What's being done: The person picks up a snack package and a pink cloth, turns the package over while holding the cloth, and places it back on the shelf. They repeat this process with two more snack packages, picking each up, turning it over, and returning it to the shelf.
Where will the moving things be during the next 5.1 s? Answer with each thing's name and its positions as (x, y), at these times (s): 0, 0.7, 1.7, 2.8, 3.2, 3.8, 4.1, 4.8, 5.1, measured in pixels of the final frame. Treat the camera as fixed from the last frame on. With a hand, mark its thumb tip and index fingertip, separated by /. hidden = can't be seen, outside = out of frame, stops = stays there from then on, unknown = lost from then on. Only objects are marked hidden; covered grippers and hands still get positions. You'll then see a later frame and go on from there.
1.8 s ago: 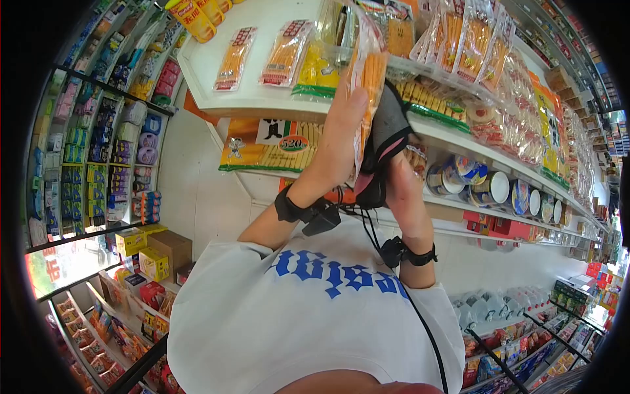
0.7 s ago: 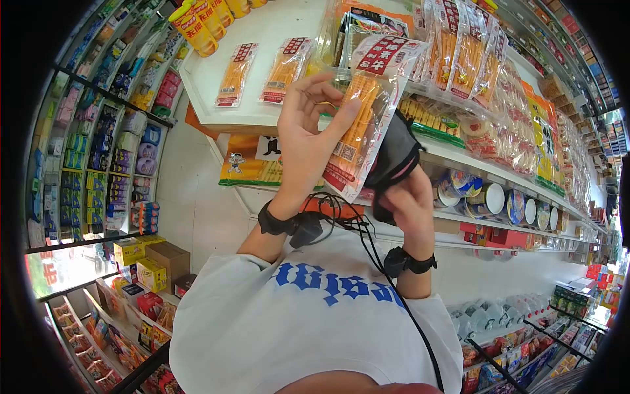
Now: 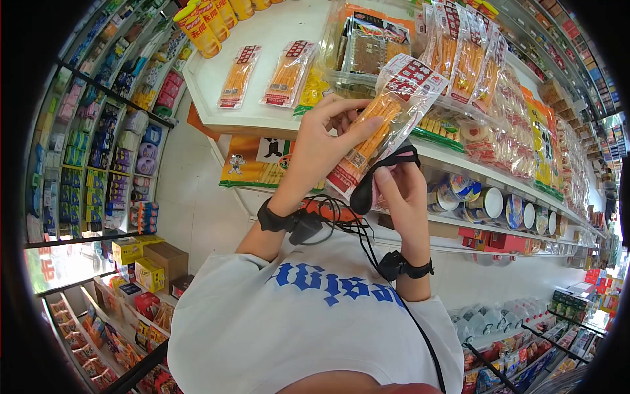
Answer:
pink and grey cloth with black trim: (384, 177) (387, 176) (400, 167) (428, 154) (457, 133) (385, 156) (379, 176) (427, 177) (439, 181)
clear packet of orange snack sticks: (382, 123) (397, 109) (395, 125) (404, 147) (399, 147) hidden hidden (271, 69) (281, 75)
left hand: (375, 125)/(368, 105) (370, 121)/(371, 113) (372, 120)/(370, 116) (395, 147)/(393, 124) (386, 151)/(390, 133) (367, 170)/(371, 163) (348, 188)/(350, 181) (262, 59)/(262, 56) (285, 69)/(264, 56)
right hand: (373, 175)/(377, 152) (384, 164)/(385, 150) (397, 157)/(401, 144) (434, 141)/(437, 129) (462, 128)/(470, 118) (396, 176)/(398, 148) (384, 193)/(385, 170) (425, 182)/(431, 169) (438, 189)/(445, 175)

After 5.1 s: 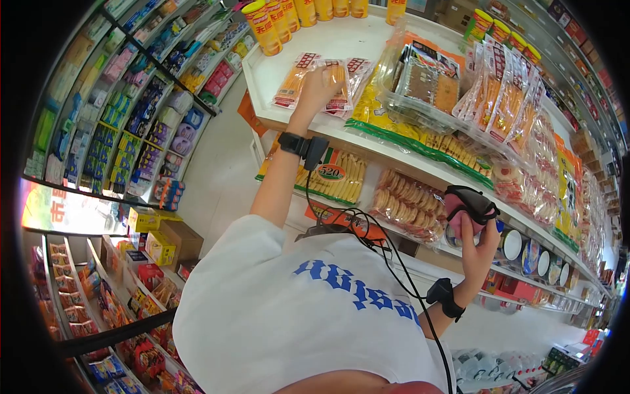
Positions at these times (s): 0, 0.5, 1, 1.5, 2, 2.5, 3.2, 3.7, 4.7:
pink and grey cloth with black trim: (468, 210) (478, 205) (513, 213) (512, 226) (427, 170) (460, 166) (519, 186) (463, 174) (449, 198)
clear packet of orange snack sticks: (491, 87) (491, 87) (494, 84) (518, 75) (451, 97) (438, 117) (442, 176) (442, 113) (442, 162)
left hand: (343, 82)/(325, 65) (342, 69)/(332, 54) (507, 110)/(499, 95) (512, 82)/(501, 74) (426, 120)/(429, 110) (409, 162)/(415, 133) (409, 196)/(420, 174) (419, 164)/(430, 131) (422, 179)/(429, 144)
right hand: (466, 217)/(474, 205) (477, 214)/(484, 200) (528, 235)/(526, 211) (525, 248)/(525, 228) (424, 157)/(426, 143) (462, 163)/(451, 158) (540, 191)/(537, 175) (480, 187)/(470, 170) (445, 174)/(445, 168)

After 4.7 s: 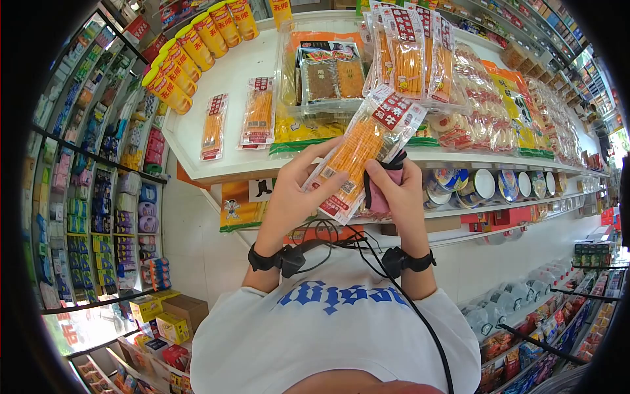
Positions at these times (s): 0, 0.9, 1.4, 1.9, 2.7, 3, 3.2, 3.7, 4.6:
pink and grey cloth with black trim: (385, 183) (404, 161) (390, 174) (385, 178) (434, 129) (355, 171) (348, 184) (371, 185) (385, 183)
clear packet of orange snack sticks: (362, 153) (361, 125) (356, 123) (350, 122) (350, 135) (329, 103) (327, 104) (213, 111) (219, 120)
right hand: (370, 164)/(369, 156) (435, 145)/(401, 122) (419, 182)/(392, 155) (379, 188)/(381, 155) (460, 127)/(452, 114) (348, 168)/(349, 156) (337, 184)/(342, 172) (366, 176)/(369, 171) (385, 172)/(383, 168)

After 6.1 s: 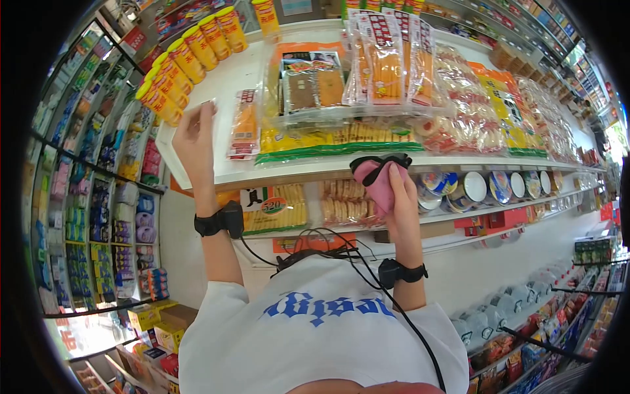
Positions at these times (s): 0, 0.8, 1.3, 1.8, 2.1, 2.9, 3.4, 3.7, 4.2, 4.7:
pink and grey cloth with black trim: (379, 180) (413, 190) (416, 150) (335, 184) (356, 174) (402, 145) (342, 174) (347, 160) (329, 187) (340, 180)
clear packet of orange snack sticks: (387, 61) (398, 61) (376, 98) (318, 115) (339, 124) (351, 168) (349, 117) (325, 122) (292, 110) (315, 114)
left hand: (209, 108)/(211, 105) (395, 82)/(380, 66) (356, 134)/(344, 113) (316, 155)/(312, 139) (325, 166)/(322, 153) (334, 196)/(327, 189) (311, 151)/(286, 113) (324, 157)/(322, 127) (288, 137)/(289, 121) (314, 152)/(311, 133)
right hand: (395, 166)/(381, 166) (437, 184)/(418, 176) (419, 157)/(415, 143) (325, 179)/(324, 169) (350, 165)/(345, 159) (406, 130)/(399, 128) (342, 158)/(343, 146) (337, 172)/(341, 144) (318, 176)/(322, 161) (332, 172)/(334, 157)

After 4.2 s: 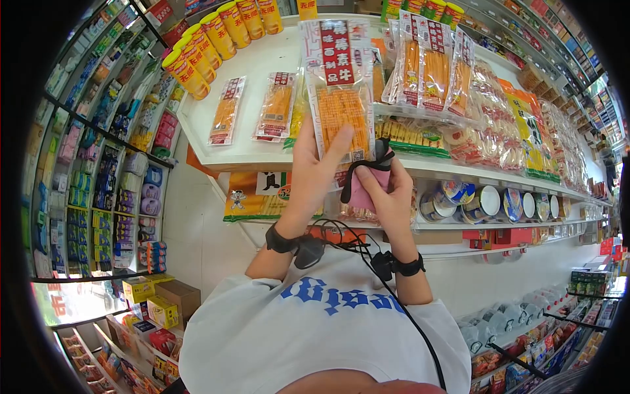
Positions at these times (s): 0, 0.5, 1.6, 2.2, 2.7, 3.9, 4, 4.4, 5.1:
pink and grey cloth with black trim: (368, 181) (380, 176) (443, 151) (406, 168) (441, 172) (380, 170) (381, 173) (398, 164) (406, 184)
clear packet of orange snack sticks: (341, 98) (362, 107) (383, 158) (386, 168) (222, 90) (229, 108) stops
left hand: (340, 125)/(339, 110) (363, 144)/(360, 125) (354, 184)/(354, 159) (366, 196)/(358, 176) (223, 106)/(211, 95) (380, 157)/(374, 151) (381, 154)/(373, 154) (397, 156)/(391, 153) (399, 176)/(400, 162)
right hand: (360, 169)/(364, 155) (374, 167)/(376, 152) (462, 144)/(453, 133) (412, 144)/(417, 137) (479, 163)/(467, 148) (423, 166)/(396, 153) (396, 185)/(395, 161) (420, 179)/(435, 167) (423, 184)/(432, 180)

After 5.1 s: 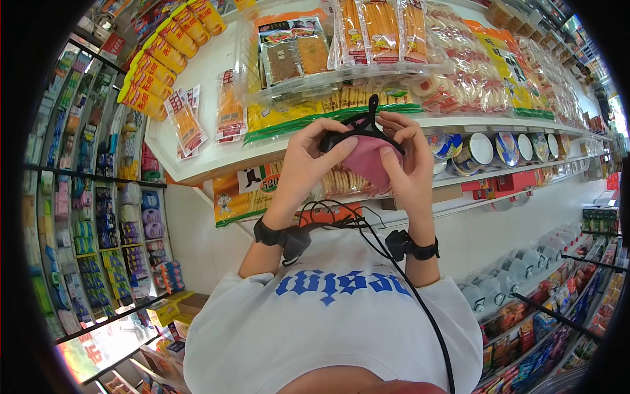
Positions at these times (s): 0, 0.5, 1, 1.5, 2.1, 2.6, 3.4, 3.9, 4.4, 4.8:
pink and grey cloth with black trim: (364, 153) (344, 153) (351, 170) (344, 154) (379, 161) (440, 130) (475, 142) (373, 109) (374, 128) (399, 131)
clear packet of orange snack sticks: (381, 25) (381, 25) (381, 25) (381, 25) (381, 25) (381, 25) outside (346, 68) (327, 76) (371, 108)
left hand: (353, 145)/(351, 130) (342, 147)/(333, 138) (343, 138)/(340, 133) (313, 121)/(358, 126) (366, 159)/(369, 137) (420, 109)/(415, 89) (422, 30)/(414, 18) (328, 110)/(329, 94) (321, 122)/(313, 97) (350, 159)/(347, 131)
right hand: (384, 148)/(393, 142) (360, 155)/(365, 141) (360, 163)/(353, 146) (345, 208)/(327, 183) (393, 141)/(398, 136) (453, 138)/(451, 122) (495, 152)/(488, 139) (373, 134)/(369, 95) (356, 130)/(358, 116) (380, 121)/(387, 111)

